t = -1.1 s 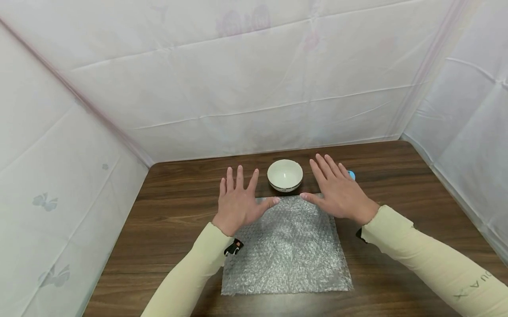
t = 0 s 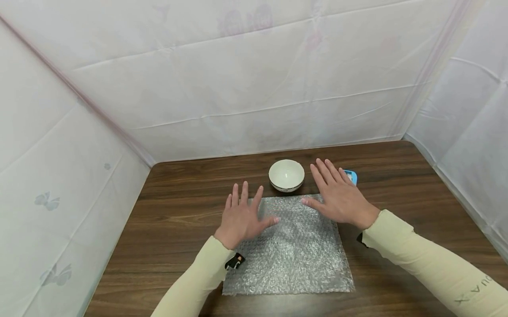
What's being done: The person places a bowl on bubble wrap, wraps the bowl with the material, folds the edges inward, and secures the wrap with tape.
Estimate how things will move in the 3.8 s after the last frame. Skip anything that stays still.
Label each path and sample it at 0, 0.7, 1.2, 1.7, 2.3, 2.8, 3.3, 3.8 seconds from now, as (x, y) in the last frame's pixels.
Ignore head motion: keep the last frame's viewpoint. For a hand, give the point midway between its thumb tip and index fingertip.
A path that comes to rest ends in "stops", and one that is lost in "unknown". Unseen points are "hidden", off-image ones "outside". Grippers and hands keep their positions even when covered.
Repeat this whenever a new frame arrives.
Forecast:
left hand: (263, 203) (263, 220) (263, 226) (263, 226) unknown

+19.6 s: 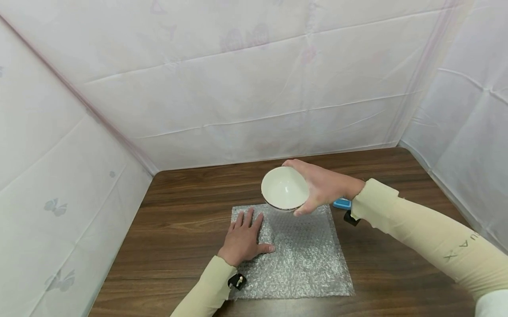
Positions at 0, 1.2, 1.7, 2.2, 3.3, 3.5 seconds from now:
white ceramic bowl: (285, 188) (287, 192) (287, 194) (286, 197) (287, 201) hidden
right hand: (281, 190) (283, 193) (282, 194) (282, 197) (282, 203) unknown

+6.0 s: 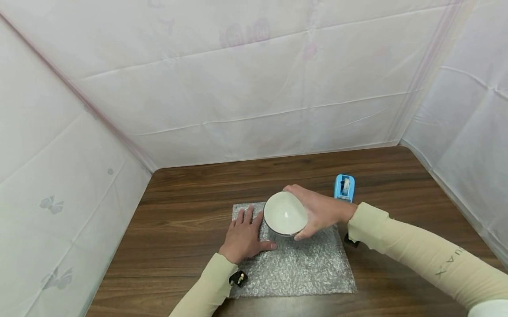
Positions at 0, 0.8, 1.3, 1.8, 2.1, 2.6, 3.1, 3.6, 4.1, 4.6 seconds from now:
white ceramic bowl: (286, 214) (285, 219) (284, 221) (284, 223) stops
right hand: (281, 215) (280, 218) (279, 221) (279, 225) (280, 226) (280, 225) (288, 224) (302, 229) (314, 238) (333, 263)

